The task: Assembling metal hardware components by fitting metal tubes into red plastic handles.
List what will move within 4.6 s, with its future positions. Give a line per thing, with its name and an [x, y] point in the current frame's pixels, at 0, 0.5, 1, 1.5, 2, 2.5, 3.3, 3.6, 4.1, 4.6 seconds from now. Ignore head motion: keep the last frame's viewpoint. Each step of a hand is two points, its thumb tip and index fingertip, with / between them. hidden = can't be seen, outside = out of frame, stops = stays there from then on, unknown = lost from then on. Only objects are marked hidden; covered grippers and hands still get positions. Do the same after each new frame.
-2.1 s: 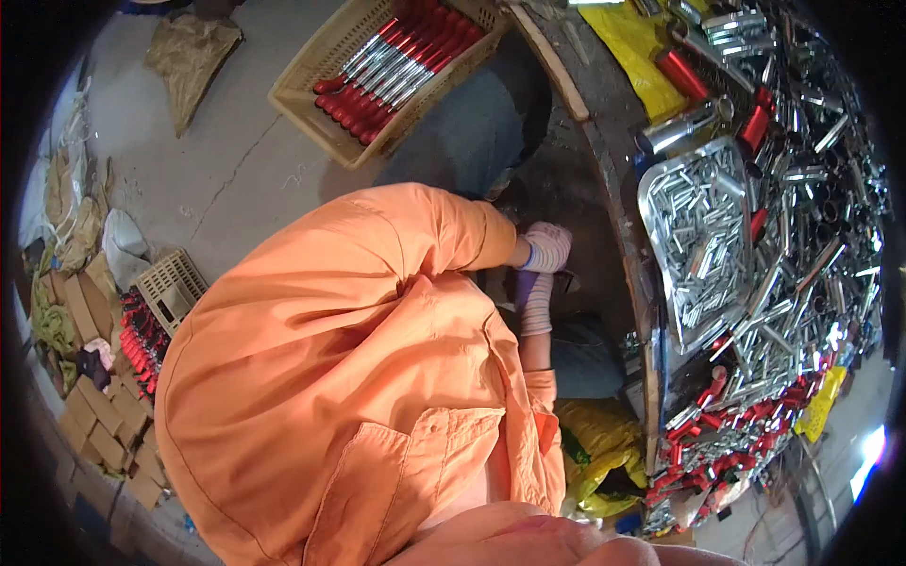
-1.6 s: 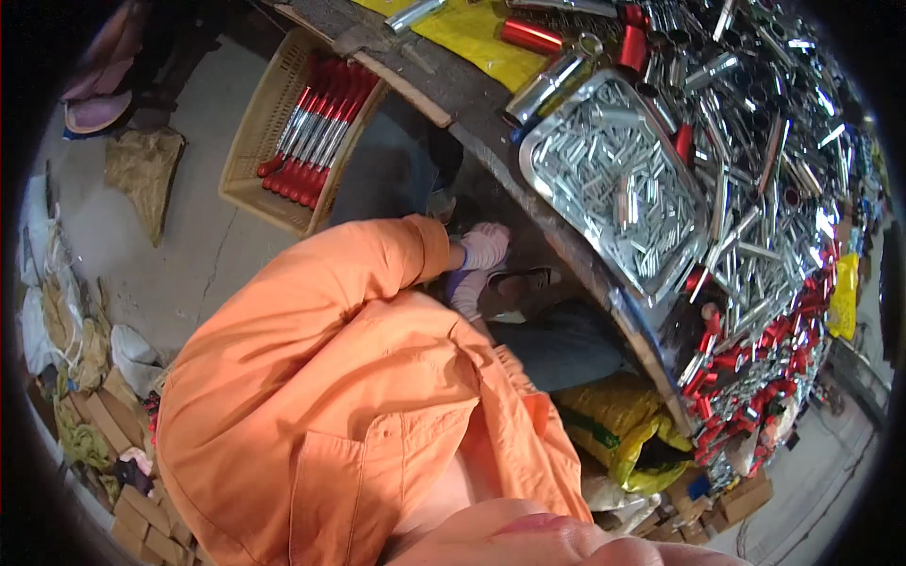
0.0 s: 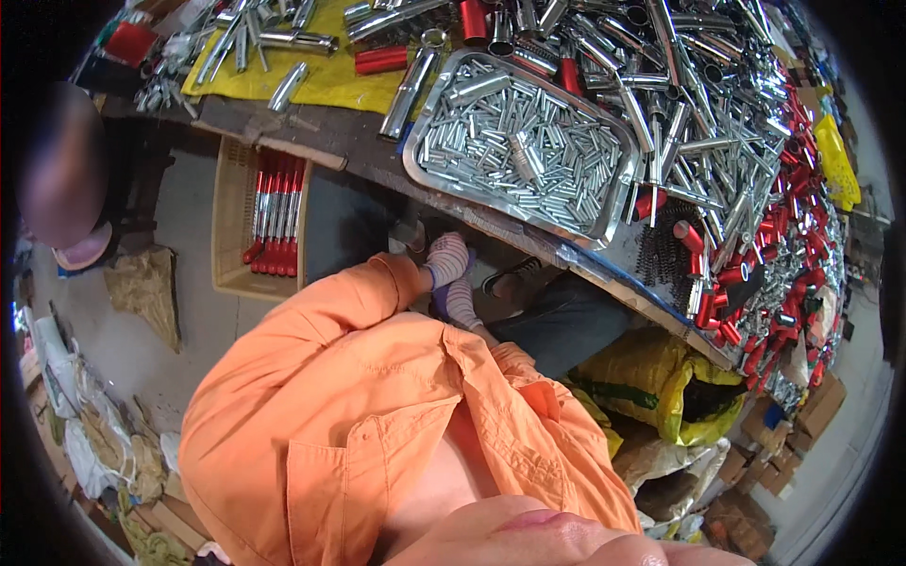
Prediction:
chrome tool with red handles: hidden hidden hidden [202, 265] [308, 185] [305, 205] stops
short chrome tube: [287, 86] [287, 86] [287, 86] [287, 86] [287, 86] [287, 86] [357, 62] [378, 154] [499, 231] [457, 286]
chrome plunger with thin rod: hidden hidden hidden hidden hidden hidden [696, 181] [687, 170] [600, 278] [491, 294]
left hand: [474, 234]/[462, 235] [476, 236]/[470, 234] [473, 237]/[475, 240] [313, 226]/[319, 226] [329, 232]/[328, 233] [333, 238]/[332, 235] [355, 72]/[353, 47] [376, 152]/[376, 125] [506, 236]/[518, 149] [483, 290]/[513, 208]
right hand: [459, 267]/[462, 255] [449, 260]/[452, 247] [458, 277]/[466, 271] [458, 294]/[456, 262] [457, 277]/[458, 266] [471, 271]/[475, 265] [583, 270]/[588, 255] [671, 207]/[681, 209] [661, 321]/[651, 304] [543, 272]/[535, 249]

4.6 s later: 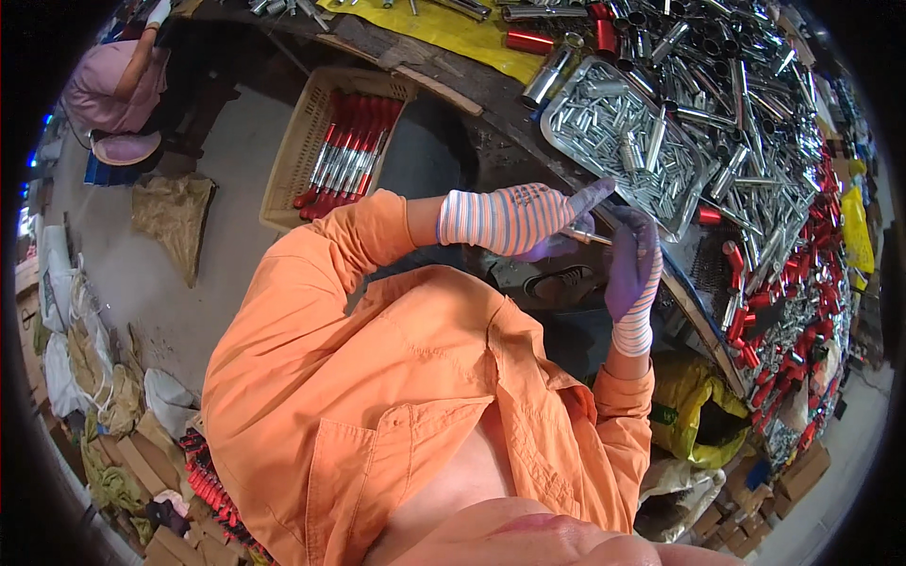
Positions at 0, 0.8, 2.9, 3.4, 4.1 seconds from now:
short chrome tube: [563, 228] [533, 212] hidden [603, 224] [571, 223]
chrome plunger with thin rod: [592, 238] [565, 215] [620, 229] [617, 245] [586, 187]
left hand: [572, 244]/[611, 175] [551, 240]/[551, 224] [562, 224]/[578, 191] [585, 192]/[596, 194] [577, 179]/[595, 197]
right hand: [624, 233]/[618, 215] [584, 205]/[573, 180] [642, 252]/[641, 246] [621, 264]/[617, 251] [553, 254]/[547, 251]

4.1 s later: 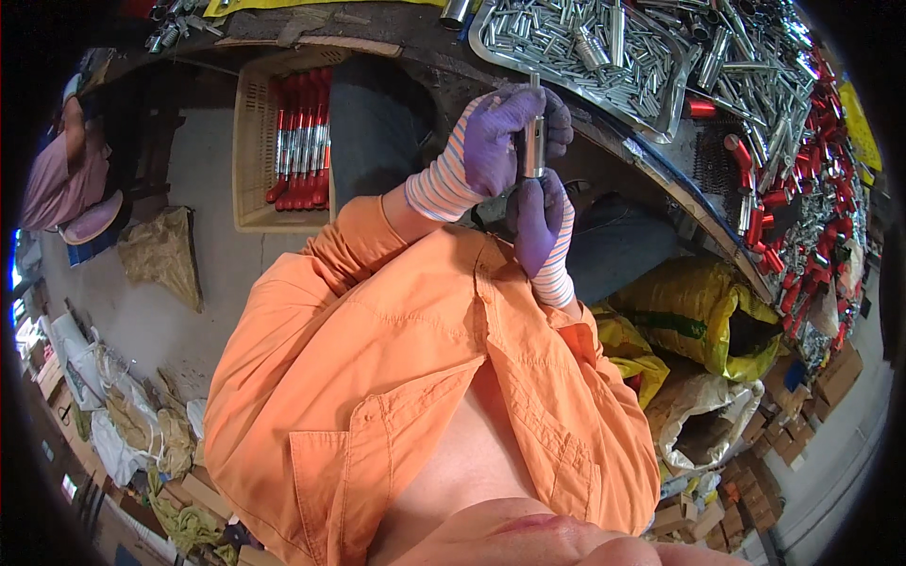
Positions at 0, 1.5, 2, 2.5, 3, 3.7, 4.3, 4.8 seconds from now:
short chrome tube: [534, 144] [559, 170] [567, 184] [572, 180] [569, 184] [570, 193] [563, 167] [533, 200]
chrome plunger with thin rod: [535, 99] [593, 158] [598, 177] [612, 173] [606, 178] [598, 187] [527, 172] [478, 166]
left hand: [526, 92]/[555, 108] [552, 185]/[561, 175] [558, 193]/[558, 204] [555, 196]/[541, 209] [562, 194]/[558, 200] [567, 201]/[567, 212] [562, 177]/[567, 188] [485, 155]/[492, 169]
right hand: [526, 183]/[517, 182] [599, 162]/[596, 131] [605, 179]/[603, 153] [621, 183]/[622, 154] [613, 185]/[617, 155] [601, 187]/[602, 164] [580, 197]/[589, 163] [555, 216]/[548, 198]

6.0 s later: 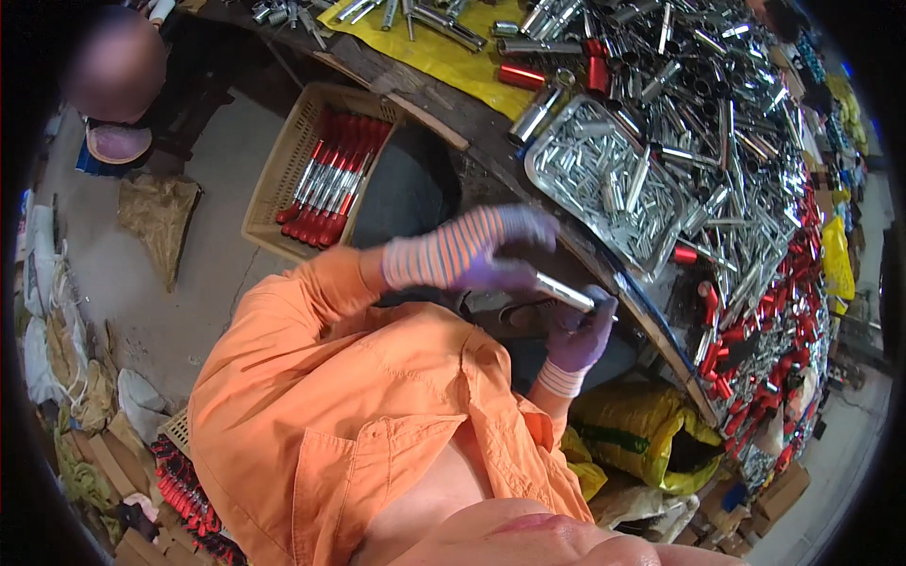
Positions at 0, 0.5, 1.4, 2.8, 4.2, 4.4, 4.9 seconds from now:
chrome plunger with thin rod: [569, 294] [561, 282] [547, 301] [544, 324] [529, 146] [537, 149] [545, 151]
slotted chrome tube: hidden hidden hidden [544, 277] [566, 121] [573, 129] [579, 133]
left hand: [535, 262]/[549, 235] outside [547, 315]/[561, 305] [553, 321]/[558, 306] [550, 146]/[546, 128] [551, 152]/[546, 131] [554, 157]/[548, 132]
right hand: [584, 302]/[591, 292] [584, 275]/[596, 273] [592, 288]/[600, 262] [575, 338]/[604, 311] [665, 275]/[672, 265] [651, 194]/[662, 176] [581, 64]/[597, 65]

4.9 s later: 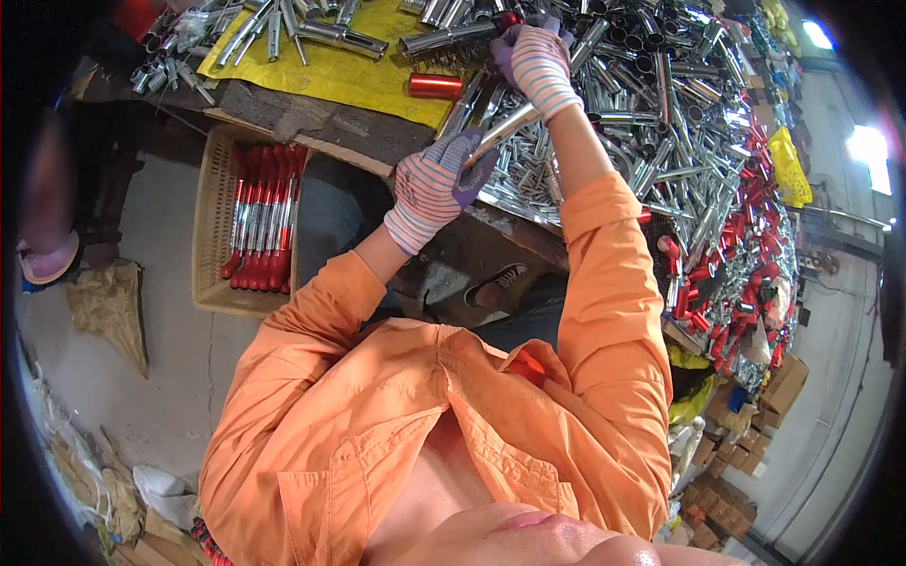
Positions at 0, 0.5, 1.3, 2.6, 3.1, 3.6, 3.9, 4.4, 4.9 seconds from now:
chrome plunger with thin rod: [474, 156] [463, 159] [492, 249] hidden [453, 295] hidden hidden hidden [463, 269]
slotted chrome tube: [507, 127] [509, 129] [525, 243] [526, 215] [500, 291] [498, 314] [491, 307] [477, 263] [490, 244]
wide chrome sleeve: hidden hidden hidden [634, 165] [543, 292] [520, 316] [519, 309] [509, 252] [520, 231]
left hand: [485, 159]/[473, 135] [483, 162]/[476, 137] [515, 275]/[524, 202] [509, 238]/[506, 216] [489, 282]/[476, 300] [503, 323]/[489, 329] [512, 317]/[488, 330] [483, 267]/[462, 290] [487, 243]/[480, 268]
right hand: [492, 41]/[509, 37] [645, 154]/[637, 153] [562, 235]/[551, 223] [603, 186]/[616, 180] [576, 305]/[569, 283] [538, 288]/[519, 302] [536, 280]/[522, 289] [590, 176]/[599, 161] [578, 179]/[583, 166]

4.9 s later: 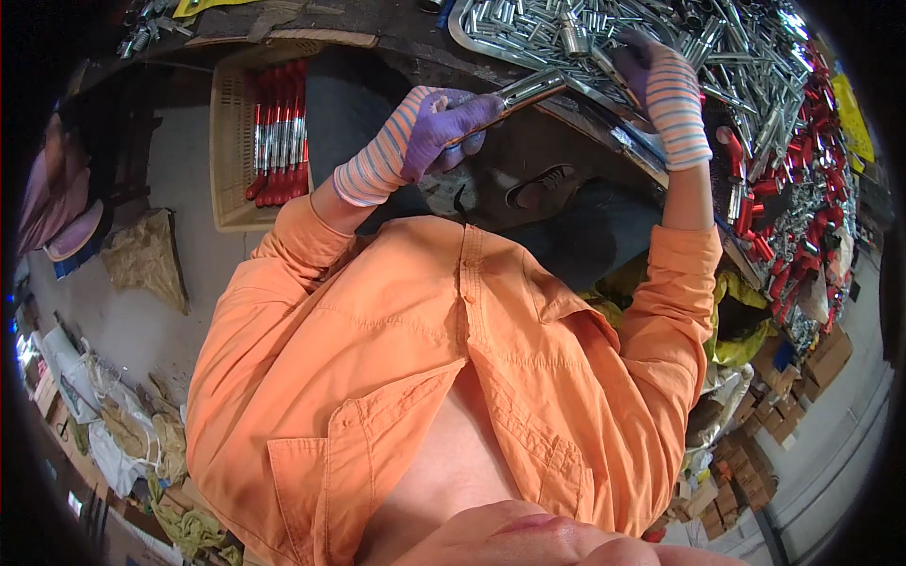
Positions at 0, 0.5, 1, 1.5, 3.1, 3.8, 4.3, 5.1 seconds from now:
chrome plunger with thin rod: [467, 133] [481, 134] [487, 134] [492, 133] hidden hidden hidden hidden
slotted chrome tube: [500, 103] [514, 105] [506, 106] [522, 104] [428, 98] [384, 101] [378, 132] [497, 164]
wide chrome sleeve: [537, 86] [553, 89] [552, 90] [567, 76] [498, 70] [409, 64] [382, 60] [542, 151]
red handle sleeve: hidden hidden hidden hidden hidden outside [452, 43] [599, 174]
left hand: [494, 100]/[490, 134] [518, 103]/[504, 134] [519, 115]/[510, 136] [533, 130]/[529, 105] [439, 124]/[442, 95] [409, 121]/[411, 111] [414, 44]/[439, 40] [527, 201]/[513, 166]
right hand: [616, 50]/[622, 39] [653, 67]/[640, 55] [545, 112]/[560, 101] [548, 107]/[565, 99] [498, 82]/[499, 46] outside [490, 79]/[500, 58] [577, 173]/[593, 129]

